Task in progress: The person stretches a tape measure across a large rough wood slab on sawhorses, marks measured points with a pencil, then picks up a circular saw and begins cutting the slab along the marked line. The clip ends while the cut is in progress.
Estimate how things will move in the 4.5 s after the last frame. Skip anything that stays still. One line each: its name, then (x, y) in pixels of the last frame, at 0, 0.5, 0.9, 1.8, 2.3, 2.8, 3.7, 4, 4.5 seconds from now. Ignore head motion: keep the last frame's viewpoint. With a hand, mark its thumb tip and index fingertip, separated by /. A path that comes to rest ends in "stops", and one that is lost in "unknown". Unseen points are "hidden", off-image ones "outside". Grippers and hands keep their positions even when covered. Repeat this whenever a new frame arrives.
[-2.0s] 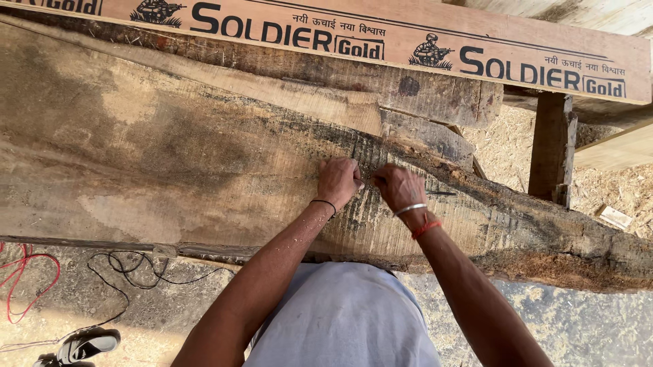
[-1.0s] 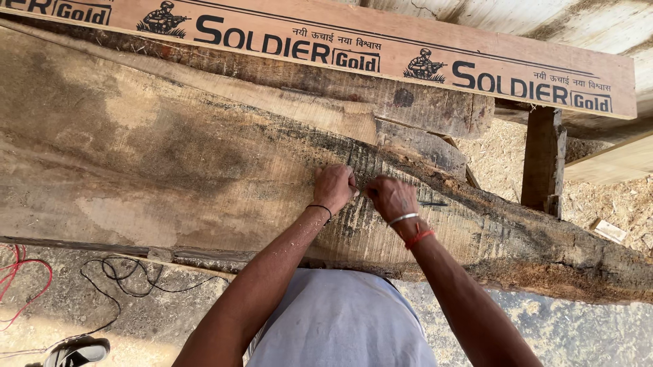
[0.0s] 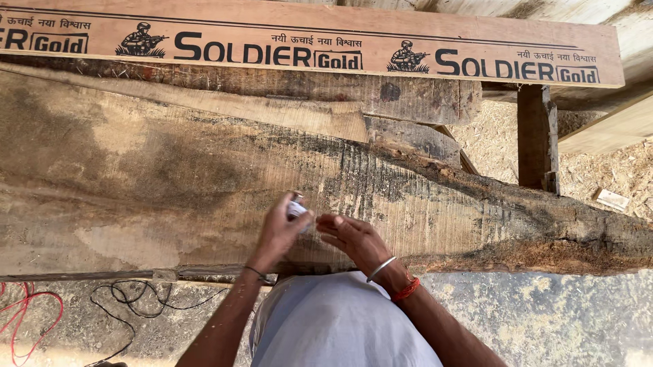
white and blue tape measure: (296, 209) (188, 167) stops
large rough tapered wood slab: (260, 196) (260, 196) (260, 196) (286, 203) (283, 200) (270, 198) (391, 219) (450, 220) (494, 199)
left hand: (310, 211)/(294, 193) (222, 164)/(206, 142) (321, 183)/(317, 163) (319, 171)/(308, 154) (263, 231)/(245, 218) (191, 250)/(191, 266) (312, 272)/(303, 281) (377, 275)/(369, 279) (420, 262)/(414, 271)
right hand: (341, 221)/(324, 219) (396, 251)/(383, 249) (442, 288)/(429, 288) (473, 255)/(454, 252) (484, 253)/(466, 250) (488, 253)/(474, 251) (595, 269)/(577, 268) (652, 261)/(634, 256) outside

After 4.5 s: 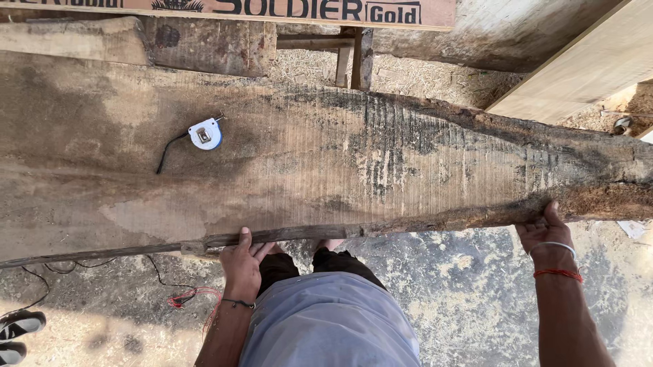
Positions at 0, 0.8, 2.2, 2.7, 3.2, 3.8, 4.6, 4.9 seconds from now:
large rough tapered wood slab: (301, 163) (301, 161) (292, 140) stops
green circular saw with white base plate: hidden hidden (229, 355) (229, 355) (229, 355) (229, 355) (232, 335) (261, 358)
left hand: (245, 230)/(248, 239) (246, 226)/(252, 234) (367, 183)/(375, 165) unknown
right hand: (552, 196)/(543, 189) (543, 213)/(527, 211) outside outside/(122, 363) outside outside outside/(231, 356) outside

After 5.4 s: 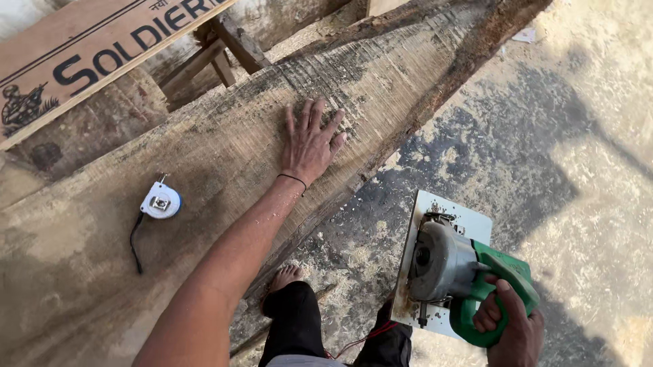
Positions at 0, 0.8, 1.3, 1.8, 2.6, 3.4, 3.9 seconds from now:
green circular saw with white base plate: (459, 270) (454, 165) (444, 159) (439, 155) (427, 140) (414, 122) (396, 102)
left hand: (342, 136)/(339, 111) (331, 126)/(327, 100) (291, 117)/(268, 104) (287, 128)/(269, 112) (289, 130)/(270, 113) stops
right hand: (502, 281)/(489, 277) (481, 161)/(476, 168) (468, 151)/(461, 160) (464, 152)/(471, 168) (448, 132)/(458, 150) (432, 112)/(434, 128) (412, 87)/(402, 89)

